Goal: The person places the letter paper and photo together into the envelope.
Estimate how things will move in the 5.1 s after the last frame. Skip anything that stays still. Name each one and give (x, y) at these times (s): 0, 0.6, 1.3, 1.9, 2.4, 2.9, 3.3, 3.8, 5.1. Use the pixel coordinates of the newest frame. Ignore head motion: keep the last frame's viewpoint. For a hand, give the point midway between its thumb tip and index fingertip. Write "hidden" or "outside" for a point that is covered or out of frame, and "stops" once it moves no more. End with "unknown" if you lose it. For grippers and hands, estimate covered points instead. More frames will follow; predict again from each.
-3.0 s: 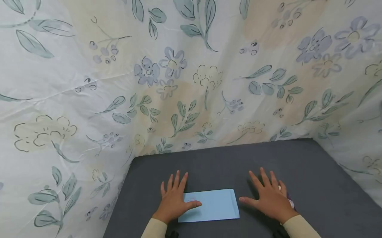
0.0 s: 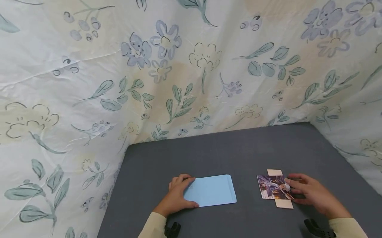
purple illustrated photo: (276, 187) (275, 184) (273, 183) (264, 185) (256, 185) (251, 181) (247, 183) (245, 186) (240, 186)
right hand: (290, 177) (289, 178) (288, 177) (279, 181) (272, 182) (266, 177) (261, 179) (258, 181) (253, 182)

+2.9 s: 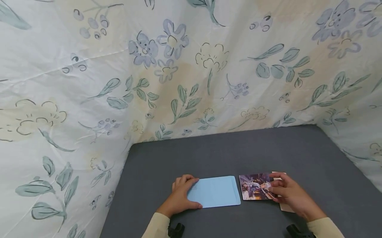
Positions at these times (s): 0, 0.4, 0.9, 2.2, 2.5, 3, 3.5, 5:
purple illustrated photo: (257, 186) (253, 189) (250, 190) (245, 191) (245, 192) (242, 193) (237, 192) (235, 192)
right hand: (271, 182) (266, 184) (262, 186) (257, 186) (256, 187) (255, 188) (251, 188) (241, 189)

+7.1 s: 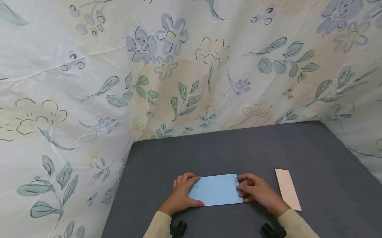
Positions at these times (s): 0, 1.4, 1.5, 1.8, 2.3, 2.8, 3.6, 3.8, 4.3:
right hand: (239, 183) (256, 174) (257, 174) (266, 176) (280, 174) (286, 167) (282, 169) (283, 171) (283, 174)

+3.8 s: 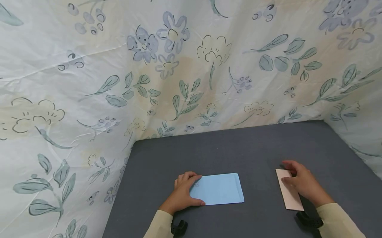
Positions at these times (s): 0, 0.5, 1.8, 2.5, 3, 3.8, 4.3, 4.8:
folded peach letter paper: (289, 190) (286, 195) (280, 199) (272, 193) (271, 182) (267, 179) (262, 180) (257, 180)
right hand: (285, 170) (286, 174) (285, 184) (283, 181) (285, 176) (283, 177) (278, 177) (274, 178)

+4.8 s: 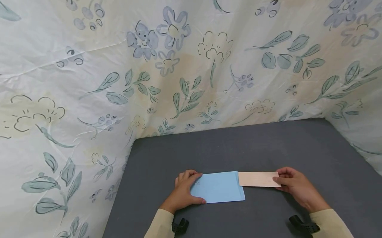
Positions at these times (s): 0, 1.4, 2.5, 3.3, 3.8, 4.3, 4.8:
folded peach letter paper: (258, 179) (250, 178) (246, 176) (244, 178) (242, 180) (242, 177) (240, 177)
right hand: (275, 177) (266, 174) (260, 174) (254, 177) (250, 178) (246, 176) (243, 176)

